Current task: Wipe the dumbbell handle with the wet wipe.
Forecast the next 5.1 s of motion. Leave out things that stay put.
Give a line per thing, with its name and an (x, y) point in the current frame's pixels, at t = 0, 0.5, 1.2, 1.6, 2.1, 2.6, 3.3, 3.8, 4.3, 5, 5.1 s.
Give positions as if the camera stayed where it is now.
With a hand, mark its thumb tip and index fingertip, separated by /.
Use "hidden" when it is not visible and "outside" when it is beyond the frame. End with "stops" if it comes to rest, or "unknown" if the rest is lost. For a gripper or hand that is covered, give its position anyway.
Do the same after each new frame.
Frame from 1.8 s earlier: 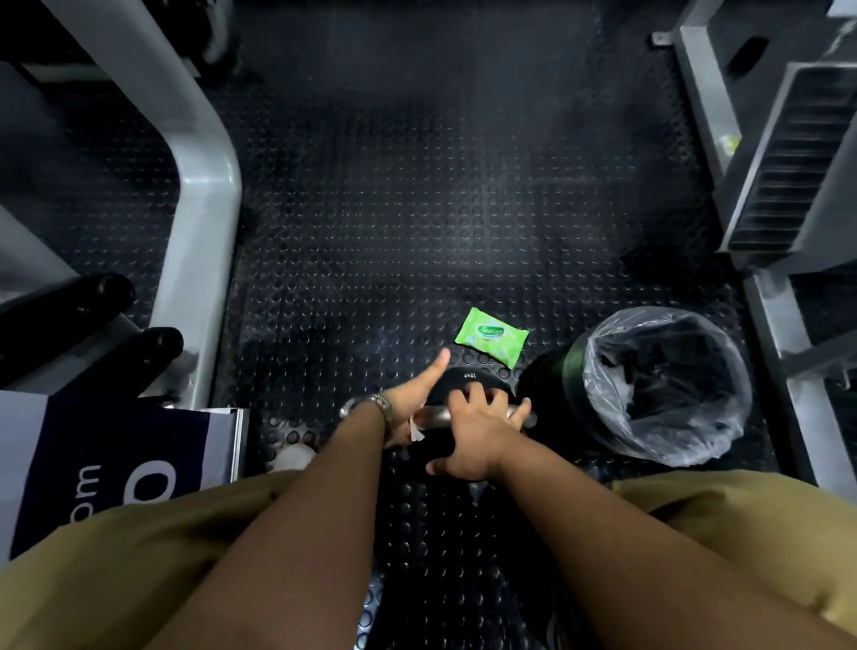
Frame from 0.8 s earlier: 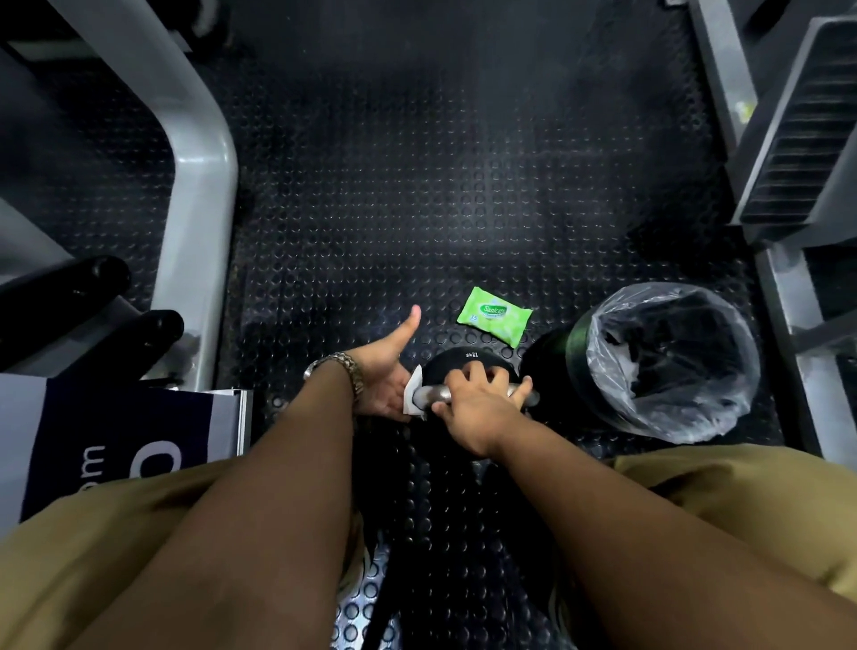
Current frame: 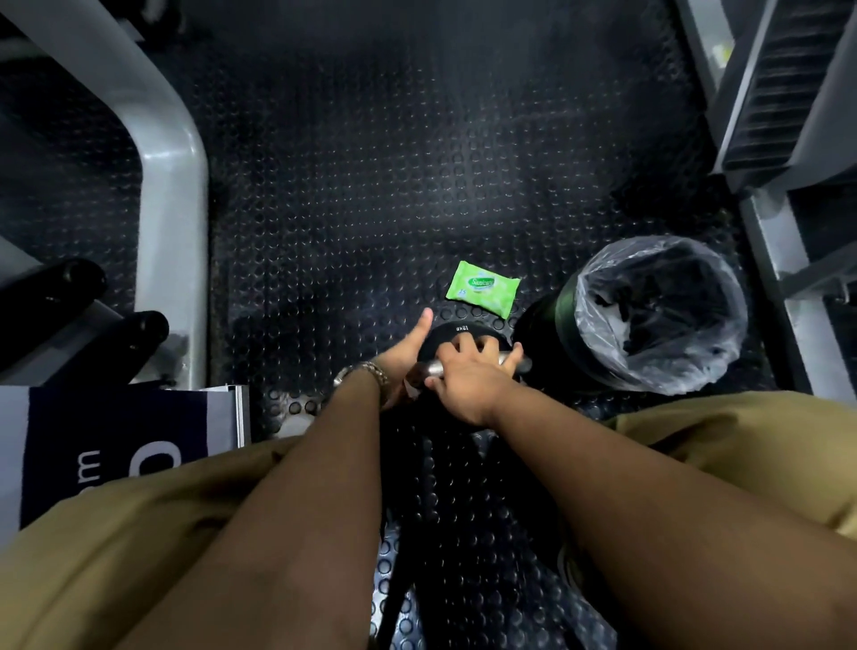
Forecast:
white wet wipe: (411, 390) (410, 371) (409, 386) (409, 372) (413, 367) (410, 372) (409, 384) (408, 373) stops
left hand: (439, 312)/(442, 379) (434, 290)/(444, 375) (438, 304)/(447, 374) (434, 293)/(447, 376) (437, 289)/(444, 350) (435, 291)/(444, 365) (428, 306)/(444, 358) (431, 297)/(433, 370) (450, 303)/(446, 354) (456, 293)/(446, 363) (457, 307)/(456, 369)

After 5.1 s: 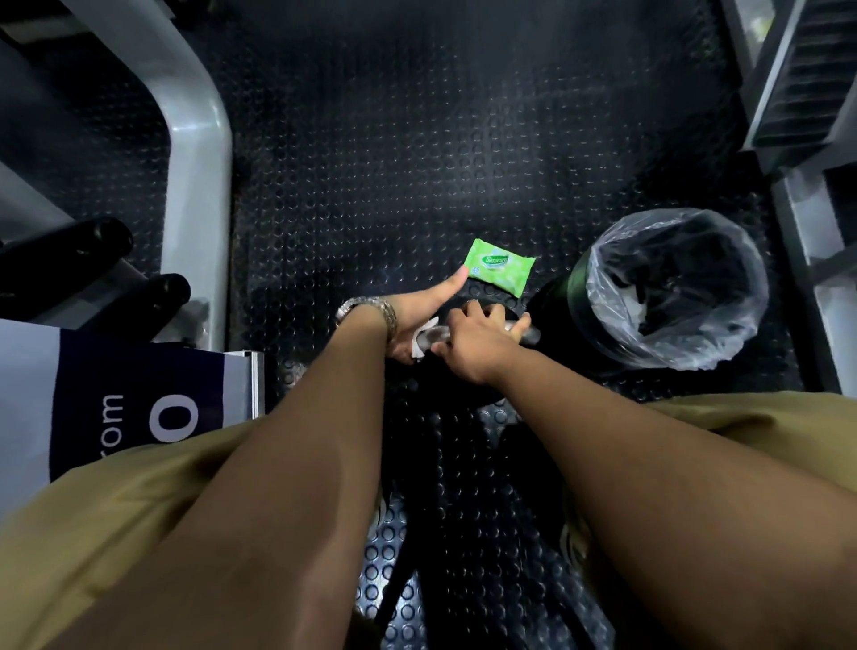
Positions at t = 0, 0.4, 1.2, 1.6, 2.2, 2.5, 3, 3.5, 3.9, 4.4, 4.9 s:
left hand: (466, 271)/(463, 335) (451, 266)/(448, 334) (449, 275)/(435, 352) (445, 254)/(444, 335) (445, 258)/(443, 325) (442, 271)/(450, 334) (445, 275)/(455, 331) (458, 277)/(455, 337) (470, 274)/(464, 334) (480, 280)/(443, 339) (475, 274)/(446, 347)

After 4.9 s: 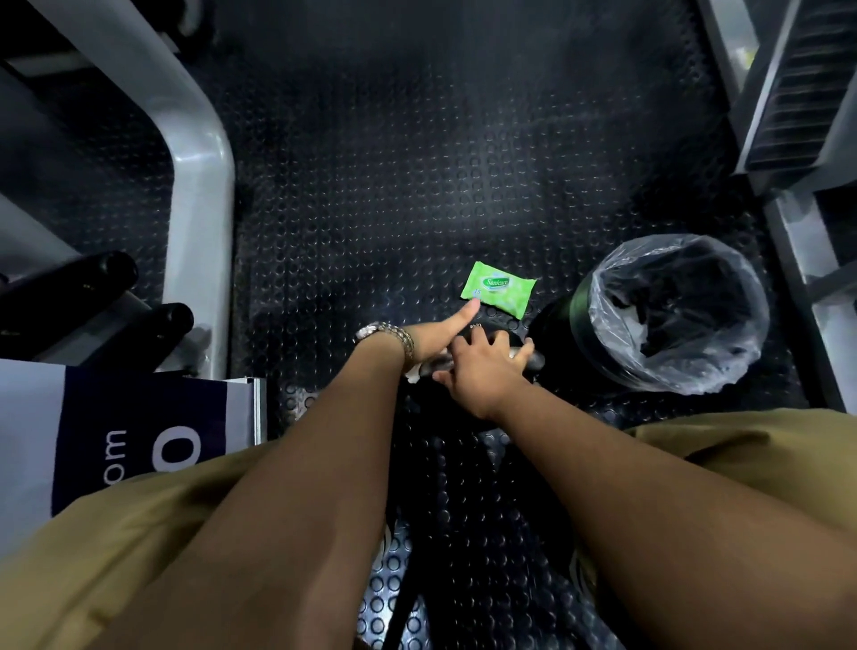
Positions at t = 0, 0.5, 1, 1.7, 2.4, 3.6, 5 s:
white wet wipe: (414, 373) (424, 358) (424, 358) (416, 369) (415, 379) (422, 364) (417, 382)
left hand: (480, 303)/(451, 375) (489, 297)/(448, 372) (497, 302)/(464, 352) (493, 304)/(467, 371) (481, 305)/(451, 380) (490, 279)/(446, 371) (495, 316)/(457, 371)
right hand: (434, 368)/(452, 344) (434, 369)/(454, 347) (445, 407)/(465, 350) (472, 409)/(463, 339) (480, 422)/(458, 347) stops

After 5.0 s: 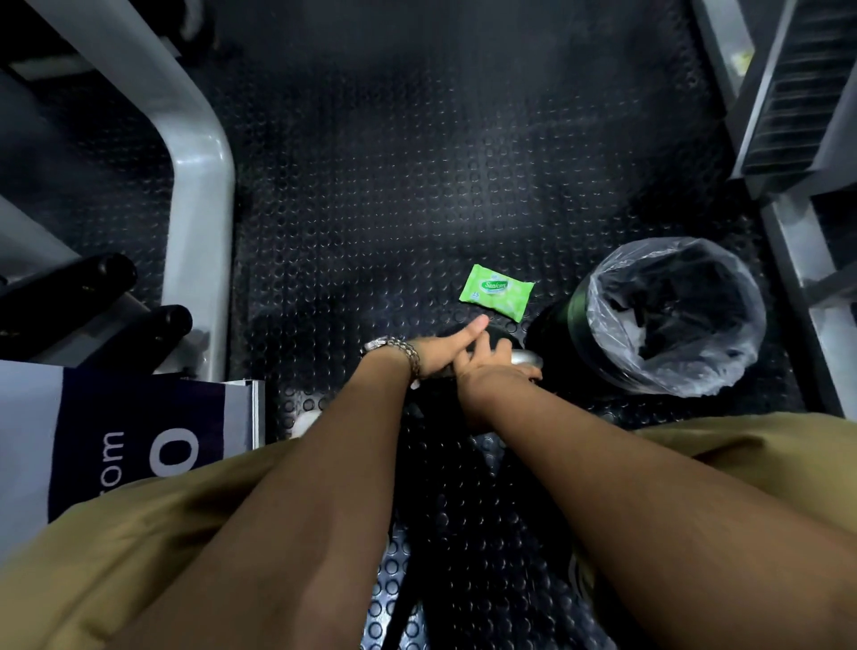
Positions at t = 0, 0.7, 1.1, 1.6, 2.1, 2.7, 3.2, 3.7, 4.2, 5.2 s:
left hand: (492, 317)/(455, 372) (490, 310)/(447, 381) (499, 320)/(461, 375) (495, 319)/(457, 374) (498, 319)/(455, 381) (494, 323)/(435, 381) (495, 323)/(454, 381) (483, 314)/(437, 382) (485, 312)/(438, 371) (472, 322)/(460, 385)

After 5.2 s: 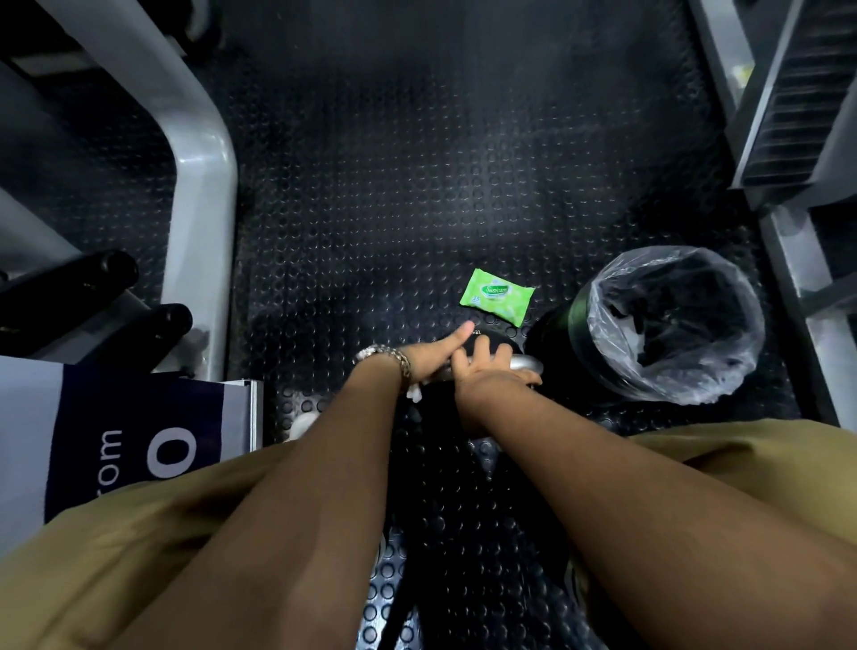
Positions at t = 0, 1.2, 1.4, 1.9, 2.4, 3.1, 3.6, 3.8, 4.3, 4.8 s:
white wet wipe: (415, 391) (416, 389) (417, 373) (425, 372) (424, 372) (416, 389) (416, 379) stops
left hand: (474, 327)/(461, 389) (457, 333)/(440, 379) (468, 313)/(441, 367) (484, 307)/(452, 363) (480, 305)/(451, 363) (488, 322)/(450, 382) (494, 316)/(449, 382) (488, 315)/(441, 373) (494, 316)/(449, 373) (498, 310)/(466, 366)

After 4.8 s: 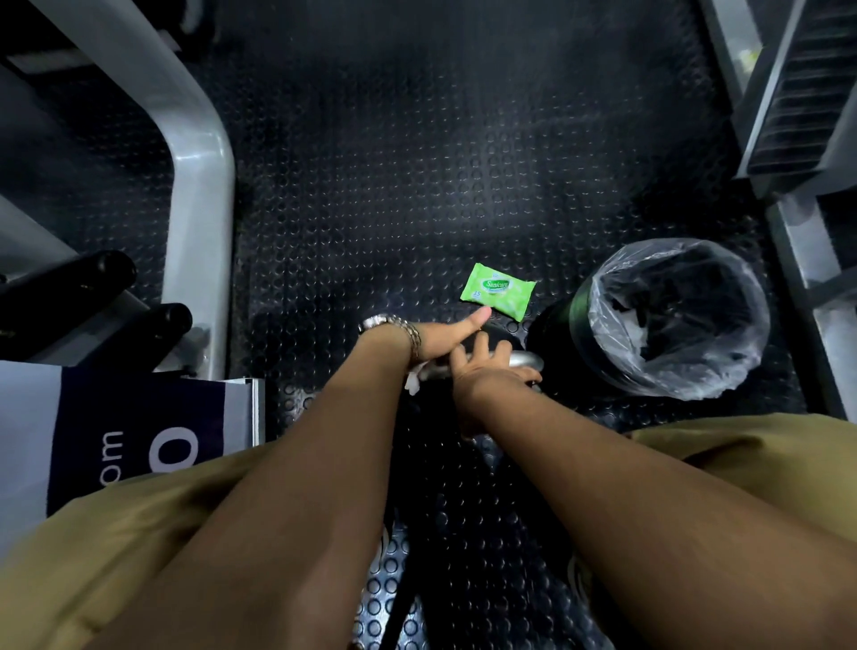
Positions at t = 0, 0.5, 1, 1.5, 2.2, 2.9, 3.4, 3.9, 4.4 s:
white wet wipe: (414, 379) (413, 387) (412, 382) (414, 386) (420, 370) (415, 374) (418, 374) (430, 391) (439, 379)
left hand: (496, 307)/(465, 363) (479, 305)/(444, 374) (480, 306)/(442, 370) (492, 311)/(468, 375) (493, 299)/(455, 372) (499, 310)/(462, 366) (494, 299)/(464, 363) (440, 288)/(452, 365) (390, 316)/(450, 346)

